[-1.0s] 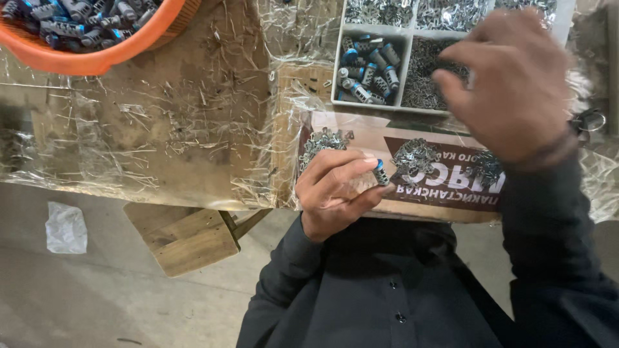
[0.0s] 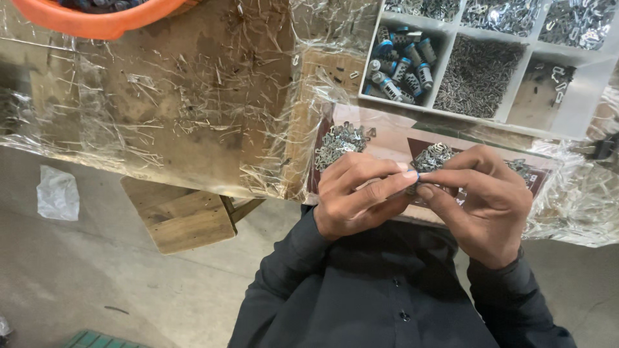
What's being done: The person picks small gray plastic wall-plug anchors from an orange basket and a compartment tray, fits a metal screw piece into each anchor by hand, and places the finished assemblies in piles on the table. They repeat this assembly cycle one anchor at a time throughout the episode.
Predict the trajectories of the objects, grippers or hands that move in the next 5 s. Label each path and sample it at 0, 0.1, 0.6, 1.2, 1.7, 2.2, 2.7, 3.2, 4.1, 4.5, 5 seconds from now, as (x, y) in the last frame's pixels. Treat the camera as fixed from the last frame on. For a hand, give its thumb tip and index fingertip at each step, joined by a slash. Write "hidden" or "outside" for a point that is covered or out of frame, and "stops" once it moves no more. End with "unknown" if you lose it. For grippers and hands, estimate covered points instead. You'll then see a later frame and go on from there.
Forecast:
gray slotted cylinder with blue cap: (414, 182) (414, 183) (405, 182) (405, 193) (404, 195) (400, 208) (405, 219) (434, 242) (425, 248) (425, 263) (322, 210)
left hand: (408, 189)/(413, 177) (409, 188)/(414, 176) (408, 190)/(402, 175) (409, 198)/(402, 186) (407, 202)/(398, 187) (401, 212)/(394, 201) (408, 224)/(400, 210) (428, 250)/(430, 232) (420, 257)/(431, 237) (419, 272)/(426, 251) (335, 221)/(311, 199)
right hand: (423, 188)/(430, 173) (424, 190)/(431, 175) (429, 208)/(446, 193) (423, 236)/(412, 222) (435, 229)/(449, 224) (418, 231)/(433, 217) (420, 241)/(409, 229) (447, 243)/(466, 245) (434, 250)/(440, 233) (430, 260)/(431, 240) (367, 215)/(378, 180)

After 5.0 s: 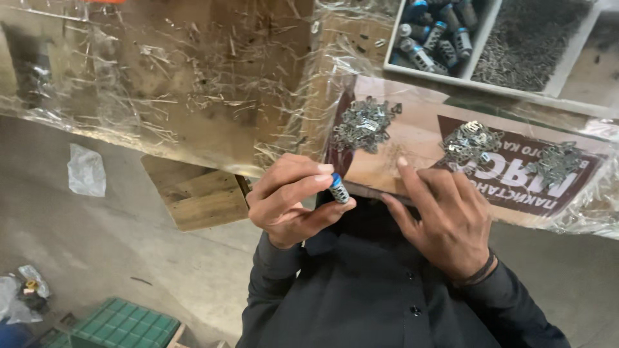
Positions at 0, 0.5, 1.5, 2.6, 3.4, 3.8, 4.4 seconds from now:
gray slotted cylinder with blue cap: (339, 189) (357, 192) (434, 208) (468, 229) (474, 224) (468, 229) (461, 223)
left hand: (353, 202)/(326, 177) (369, 202)/(349, 178) (431, 222)/(429, 193) (459, 237)/(468, 210) (466, 237)/(490, 211) (458, 239)/(474, 213) (457, 236)/(464, 207)
right hand: (387, 198)/(401, 160) (408, 207)/(411, 191) (475, 202)/(491, 204) (479, 224)/(496, 220) (479, 220)/(492, 219) (467, 219)/(480, 208) (463, 248)/(472, 242)

